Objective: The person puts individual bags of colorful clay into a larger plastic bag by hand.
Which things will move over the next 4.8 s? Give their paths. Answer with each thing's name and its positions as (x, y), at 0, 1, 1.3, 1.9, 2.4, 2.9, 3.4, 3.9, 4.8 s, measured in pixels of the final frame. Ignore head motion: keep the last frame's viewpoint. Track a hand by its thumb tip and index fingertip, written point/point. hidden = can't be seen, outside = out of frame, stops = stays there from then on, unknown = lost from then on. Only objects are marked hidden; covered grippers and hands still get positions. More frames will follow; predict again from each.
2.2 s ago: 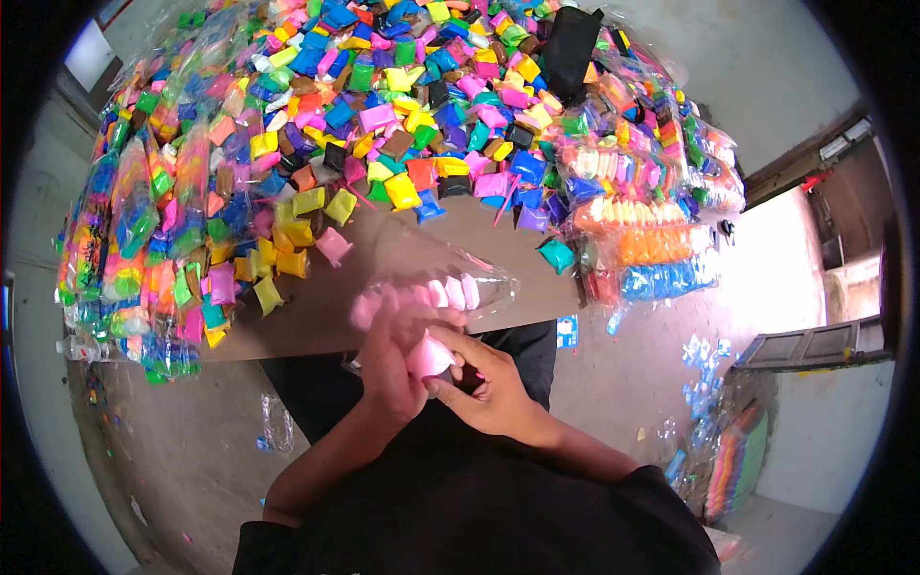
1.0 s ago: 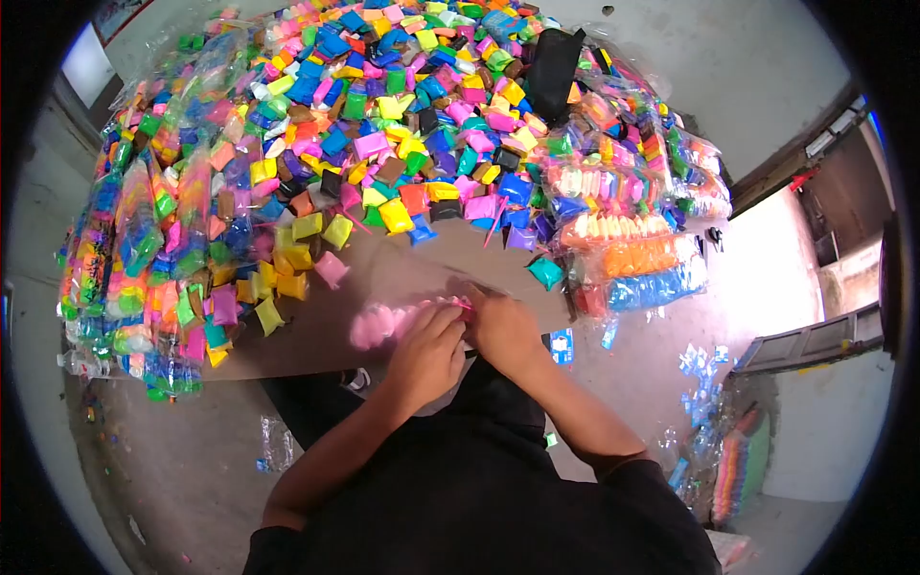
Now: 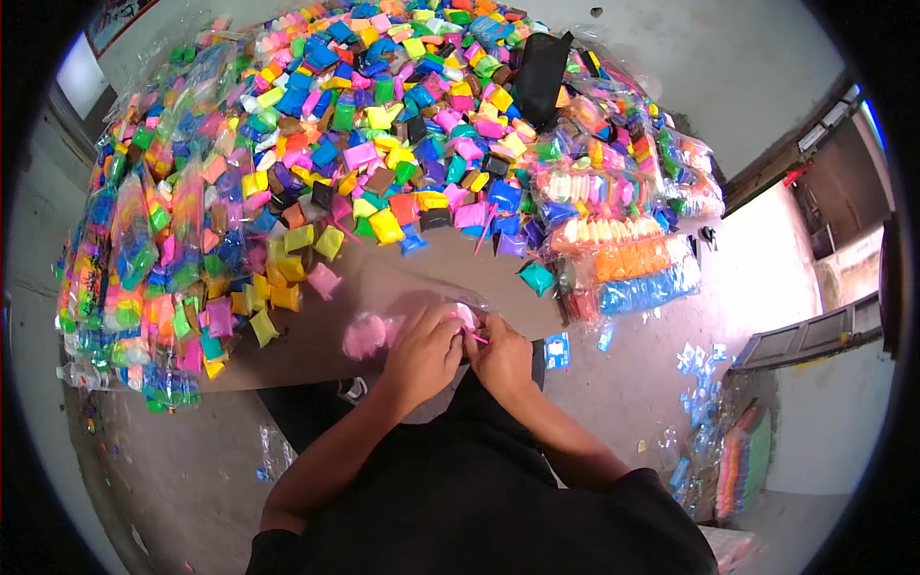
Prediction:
light pink clay packet: (323, 280) (323, 280) (322, 280) (335, 308) (396, 373) (411, 377) (419, 394) (441, 398) (430, 368)
thin pink plastic clay tool: (479, 338) (522, 363) (516, 360) (502, 353) (484, 344) (488, 355) (502, 376) (492, 351) (504, 366)
left hand: (457, 342)/(460, 322) (460, 358)/(468, 343) (328, 286)/(309, 293) (342, 319)/(331, 300) (395, 370)/(399, 362) (410, 376)/(410, 352) (424, 405)/(398, 368) (404, 398)/(403, 385) (417, 403)/(403, 390)
right hand: (470, 336)/(481, 323) (502, 349)/(499, 343) (487, 371)/(481, 368) (441, 382)/(435, 377) (419, 366)/(402, 342) (428, 350)/(430, 351) (439, 378)/(423, 365) (435, 359)/(426, 362) (460, 345)/(451, 342)

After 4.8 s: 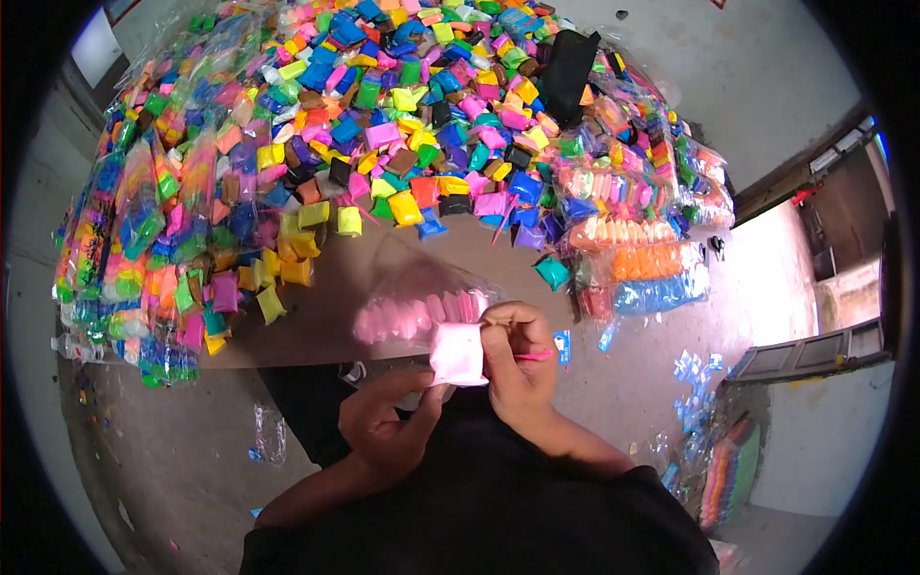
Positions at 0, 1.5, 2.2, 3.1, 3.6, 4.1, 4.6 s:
light pink clay packet: (457, 355) (457, 381) (453, 362) (463, 359) (543, 330) (498, 314) (492, 304)
thin pink plastic clay tool: (532, 356) (494, 389) (500, 372) (501, 348) (592, 328) (533, 323) (511, 313)
left hand: (438, 390)/(426, 377) (430, 366)/(430, 366) (433, 351)/(466, 352) (453, 376)/(466, 361) (463, 368)/(468, 352) (465, 338)/(482, 315) (467, 343)/(484, 319)
right hand: (490, 333)/(480, 329) (453, 399)/(446, 360) (447, 389)/(447, 342) (474, 374)/(449, 339) (537, 348)/(540, 324) (505, 326)/(495, 289) (504, 321)/(495, 285)

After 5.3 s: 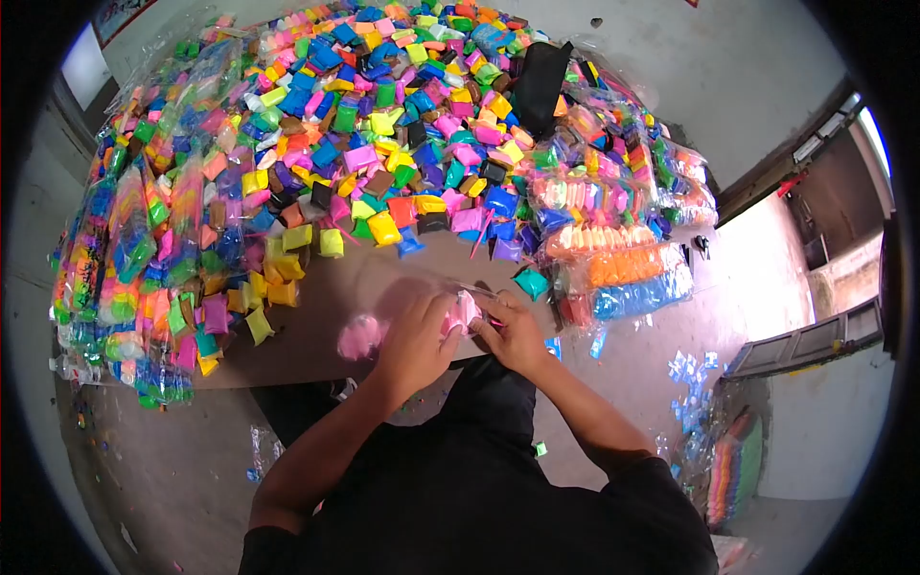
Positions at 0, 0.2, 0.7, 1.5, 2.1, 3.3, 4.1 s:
thin pink plastic clay tool: (496, 325) (495, 325) (492, 326) (499, 338) (505, 342) (505, 345) (516, 333)
left hand: (455, 337)/(459, 308) (465, 329)/(467, 293) (475, 328)/(479, 295) (466, 349)/(482, 319) (389, 381)/(372, 340) (477, 360)/(485, 324) (480, 343)/(481, 332)
right hand: (476, 323)/(474, 296) (476, 324)/(474, 298) (480, 333)/(481, 303) (494, 343)/(492, 324) (494, 339)/(493, 327) (493, 340)/(495, 330) (498, 339)/(502, 325)

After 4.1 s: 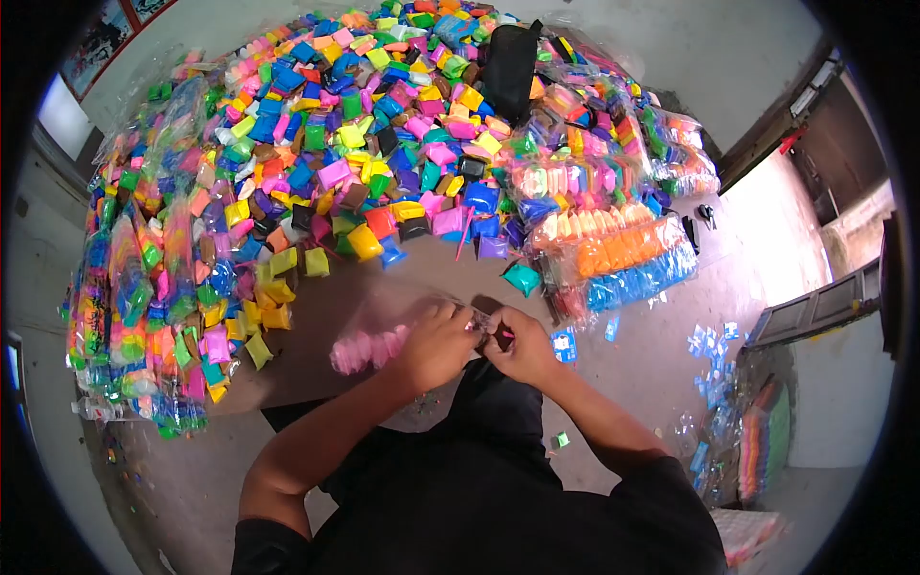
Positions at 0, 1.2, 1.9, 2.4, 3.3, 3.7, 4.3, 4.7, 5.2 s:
clear plastic bag of pink clay packets: (402, 335) (386, 332) (380, 334) stops
light pink clay packet: hidden (466, 153) (458, 129) (449, 145) (427, 338) (415, 330) (418, 369) (420, 369) (420, 394)
thin pink plastic clay tool: (506, 335) (479, 308) (500, 202) (515, 120) (502, 296) (509, 370) (511, 407) (517, 436) (494, 386)
left hand: (470, 349)/(470, 337) (447, 344)/(451, 325) (440, 343)/(443, 331) (445, 355)/(451, 328) (400, 359)/(398, 354) (389, 352)/(389, 350) (421, 402)/(412, 399) (391, 391)/(388, 387) (383, 392)/(378, 389)
right hand: (488, 343)/(490, 328) (466, 311)/(471, 305) (470, 141)/(483, 137) (480, 133)/(478, 144) (462, 313)/(460, 319) (439, 366)/(449, 352) (446, 376)/(445, 361) (445, 401)/(439, 398) (431, 407)/(429, 344)

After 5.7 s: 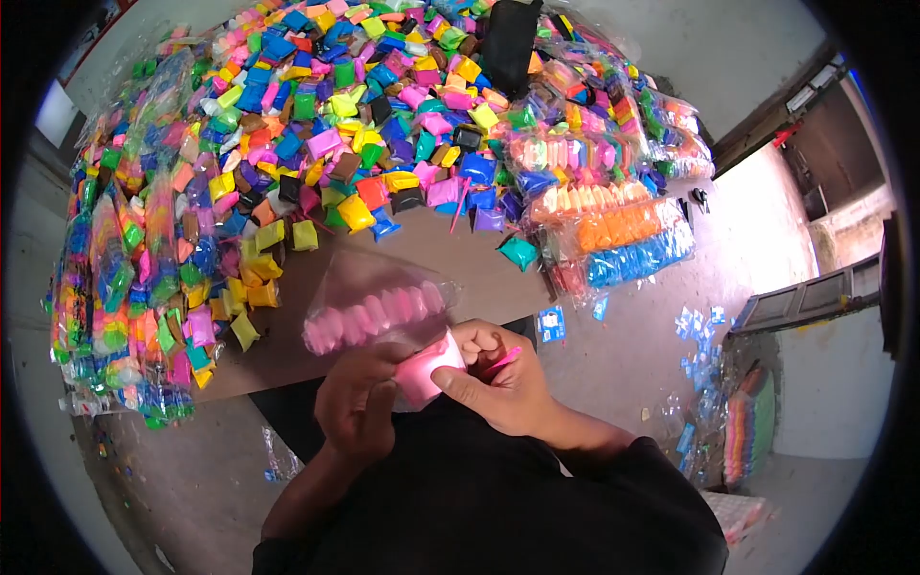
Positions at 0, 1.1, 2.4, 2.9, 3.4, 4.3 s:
thin pink plastic clay tool: (505, 359) (499, 350) (475, 349) (498, 360) (480, 358) (479, 360)
left hand: (403, 379)/(390, 364) (428, 369)/(414, 351) (416, 354)/(432, 342) (434, 386)/(426, 360) (437, 396)/(418, 371) (430, 385)/(423, 347)
right hand: (439, 378)/(433, 348) (436, 357)/(432, 350) (430, 342)/(430, 342) (436, 355)/(434, 355) (432, 379)/(436, 362) (436, 361)/(433, 352)

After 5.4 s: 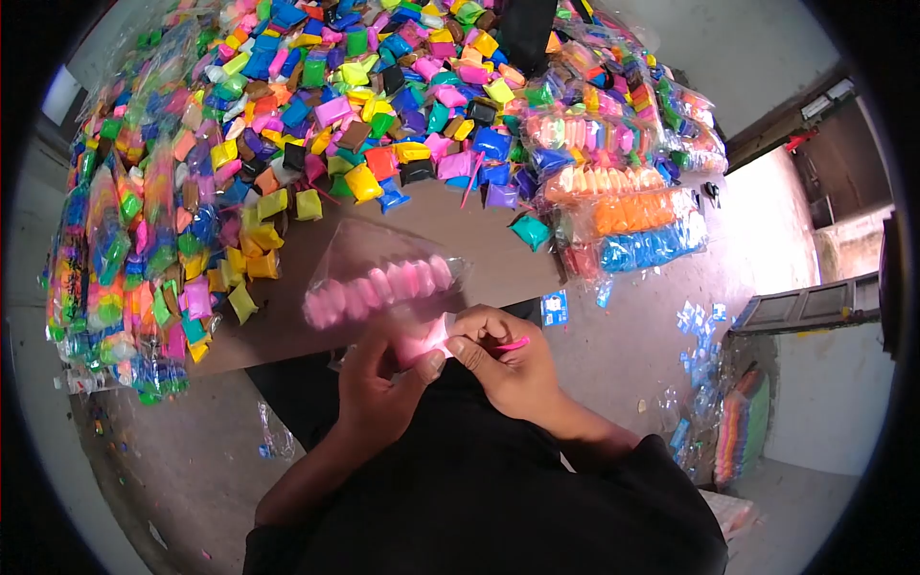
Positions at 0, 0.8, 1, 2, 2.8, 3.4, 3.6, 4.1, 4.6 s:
light pink clay packet: (424, 342) (419, 337) (421, 340) (415, 329) (431, 367) (456, 376) (434, 355) (429, 332) (429, 330)
thin pink plastic clay tool: (512, 345) (494, 344) (502, 347) (504, 329) (525, 354) (513, 342) (509, 347) (497, 357) (500, 367)
left hand: (438, 360)/(422, 334) (424, 346)/(405, 319) (427, 352)/(410, 328) (416, 335)/(413, 325) (428, 356)/(438, 340) (417, 355)/(412, 350) (386, 338)/(383, 331) (414, 357)/(406, 340) (420, 358)/(409, 348)
right hand: (450, 345)/(453, 337) (432, 346)/(429, 324) (439, 342)/(433, 333) (445, 333)/(442, 327) (458, 345)/(451, 337) (453, 339)/(449, 342) (456, 327)/(455, 329) (444, 343)/(455, 324) (443, 356)/(447, 336)

